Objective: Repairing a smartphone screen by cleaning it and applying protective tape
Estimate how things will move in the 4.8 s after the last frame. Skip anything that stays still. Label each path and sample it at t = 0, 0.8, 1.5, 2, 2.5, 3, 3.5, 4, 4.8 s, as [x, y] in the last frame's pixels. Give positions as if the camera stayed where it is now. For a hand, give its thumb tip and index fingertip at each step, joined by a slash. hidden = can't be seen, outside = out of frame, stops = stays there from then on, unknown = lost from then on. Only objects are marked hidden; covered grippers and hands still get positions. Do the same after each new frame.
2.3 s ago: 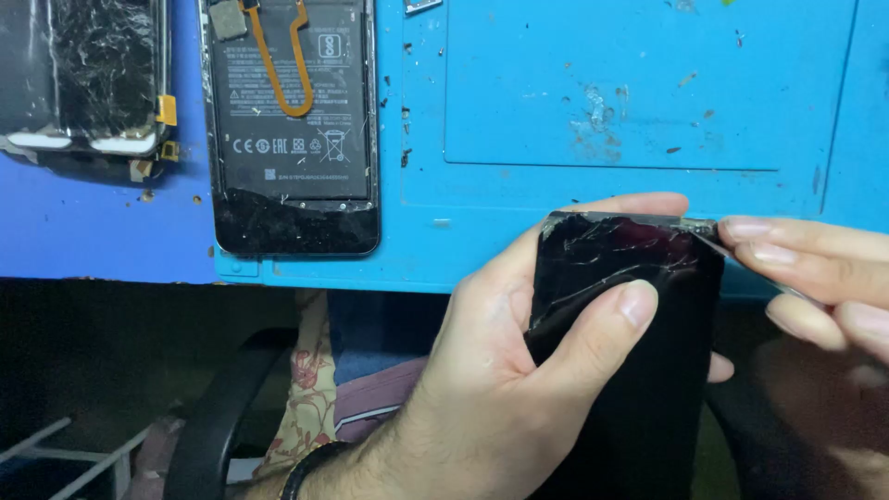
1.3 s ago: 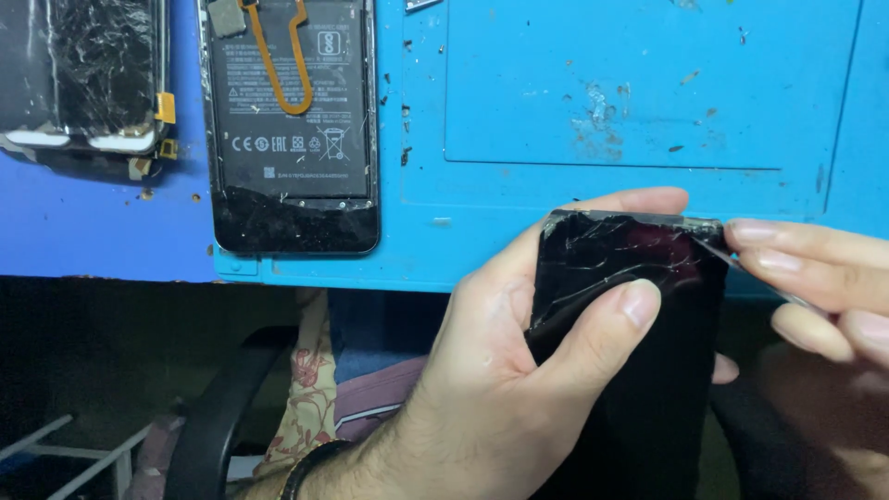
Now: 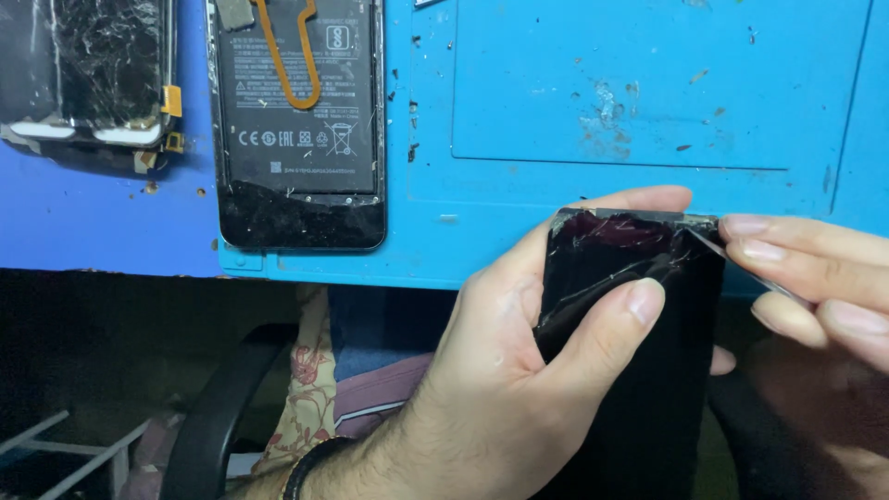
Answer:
metal scalpel: [792, 296] [789, 290] [791, 289] [792, 289] [764, 305] [788, 313] [788, 305] [747, 312] [758, 313]
left hand: [655, 290]/[684, 201] [656, 292]/[682, 201] [654, 291]/[684, 201] [653, 288]/[680, 198] [645, 286]/[668, 195] stops
right hand: [811, 323]/[794, 279] [849, 307]/[770, 254] [846, 304]/[770, 257] [847, 305]/[772, 261] [797, 379]/[778, 304] [818, 361]/[777, 286] [822, 335]/[797, 296] [750, 423]/[780, 348] [749, 409]/[787, 341]

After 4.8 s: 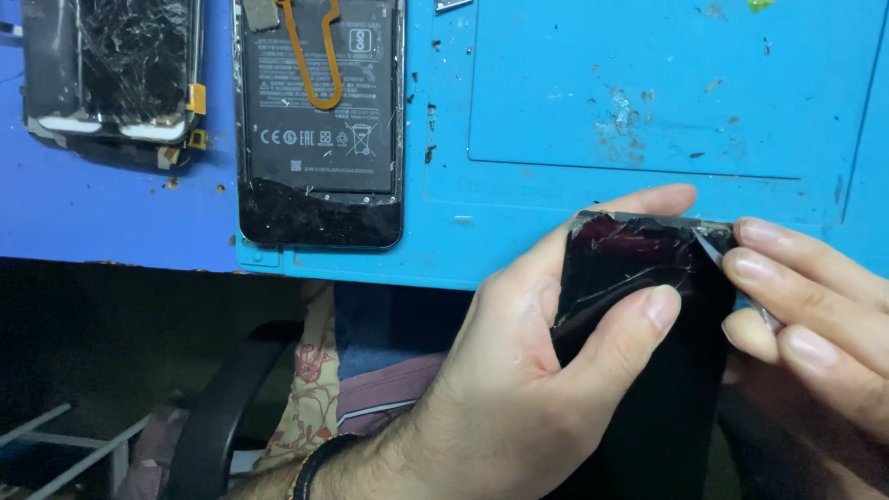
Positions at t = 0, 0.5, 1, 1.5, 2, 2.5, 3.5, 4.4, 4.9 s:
metal scalpel: [768, 317] [773, 319] [801, 322] [797, 318] [787, 325] [766, 308] [783, 305] stops
right hand: [757, 413]/[798, 344] [752, 399]/[808, 348] [769, 417]/[825, 356] [825, 365]/[785, 289] [784, 399]/[818, 342] [762, 413]/[805, 335] [803, 324]/[783, 272] [796, 345]/[790, 318] [769, 340]/[812, 318]

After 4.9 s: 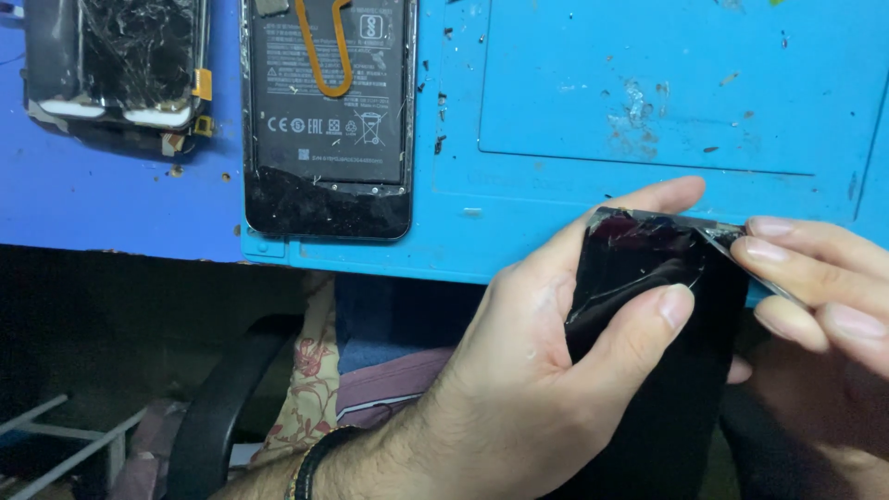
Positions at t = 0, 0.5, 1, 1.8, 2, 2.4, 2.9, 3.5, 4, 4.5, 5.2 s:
metal scalpel: [789, 297] [795, 303] [789, 302] [781, 305] [794, 307] [785, 305] [770, 297] [794, 304] [803, 318] [801, 300] [813, 312]
right hand: [776, 339]/[822, 317] [829, 345]/[829, 303] [782, 339]/[811, 314] [831, 356]/[798, 299] [758, 367]/[832, 333] [756, 369]/[824, 329] [782, 410]/[796, 327] [835, 333]/[796, 277] [757, 381]/[835, 339] [809, 356]/[784, 274] [842, 346]/[796, 275]

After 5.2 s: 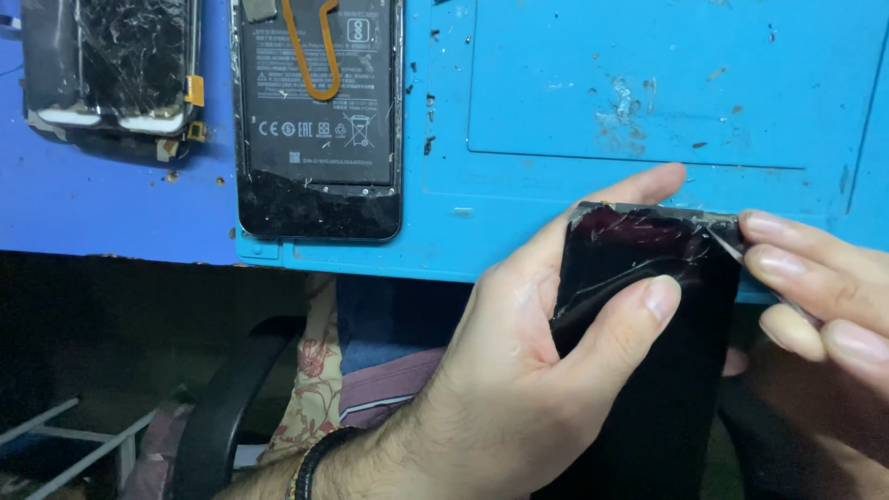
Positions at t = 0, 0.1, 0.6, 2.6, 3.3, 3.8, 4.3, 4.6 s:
cracked black phone screen panel: [643, 378] [644, 379] [644, 380] [647, 380] [650, 430] [658, 453] [667, 460] [670, 451]
metal scalpel: [797, 308] [794, 307] [798, 297] [824, 292] [880, 268] outside stops
left hand: [659, 289]/[672, 177] [658, 290]/[671, 177] [663, 289]/[673, 175] [666, 288]/[677, 176] [696, 329]/[720, 205] [724, 352]/[731, 215] [734, 362]/[756, 232] [727, 346]/[753, 240]
right hand: [837, 342]/[790, 271] [829, 336]/[769, 265] [834, 339]/[777, 262] [874, 331]/[800, 257] unknown

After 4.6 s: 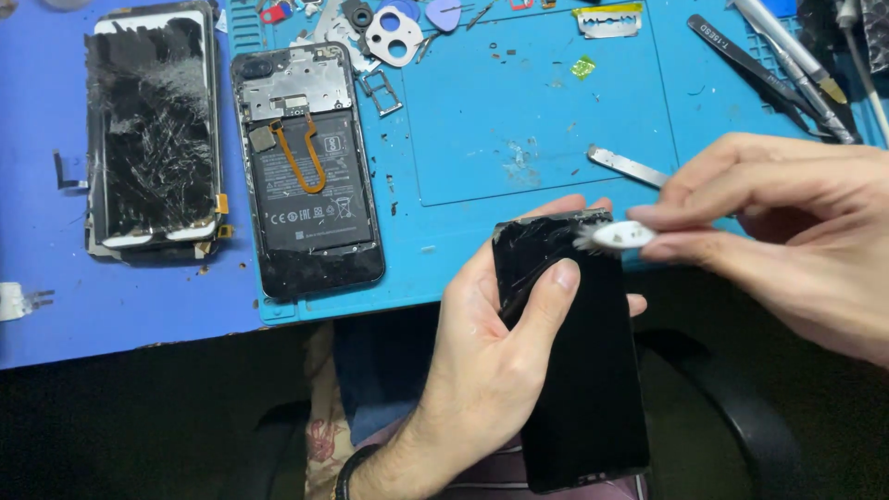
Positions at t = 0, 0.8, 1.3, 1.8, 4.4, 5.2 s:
cracked black phone screen panel: [574, 350] [569, 352] [561, 350] [564, 355] [550, 325] [545, 323]
small white brush: [632, 236] [557, 241] [666, 133] [536, 243] [728, 92] [728, 92]
left hand: [576, 267]/[586, 207] [563, 267]/[573, 204] [570, 276]/[571, 207] [564, 272]/[568, 209] [542, 249]/[560, 196] [539, 249]/[561, 201]
right hand: [641, 248]/[637, 217] [615, 235]/[582, 239] [695, 142]/[700, 112] [566, 245]/[560, 232] [679, 232]/[645, 202] [700, 220]/[675, 205]

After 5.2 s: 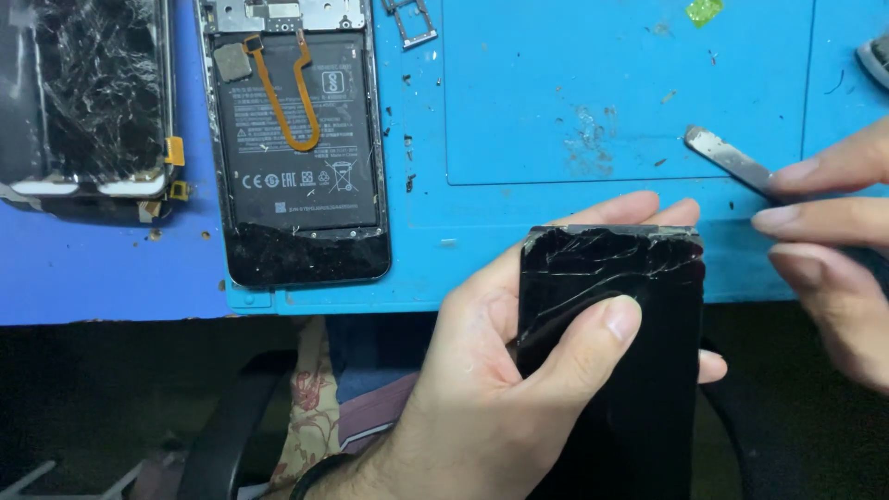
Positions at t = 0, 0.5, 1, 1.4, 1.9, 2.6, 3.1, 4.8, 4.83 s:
cracked black phone screen panel: [611, 394] [613, 396] [605, 405] [530, 497] [410, 356] [400, 359] [395, 349] [386, 441] [390, 442]
metal scalpel: [778, 187] [778, 187] [778, 187] [791, 197] [848, 144] outside stops
left hand: [630, 300]/[651, 211] [633, 301]/[655, 209] [629, 318]/[649, 215] [552, 450]/[591, 389] [420, 364]/[441, 327] [454, 381]/[462, 343] [400, 350]/[410, 308] [400, 390]/[432, 357] [401, 392]/[434, 359]
right hand: [802, 244]/[769, 217] [724, 277]/[688, 232] [833, 165]/[835, 133] [784, 200]/[803, 190] [877, 179]/outside outside outside outside outside

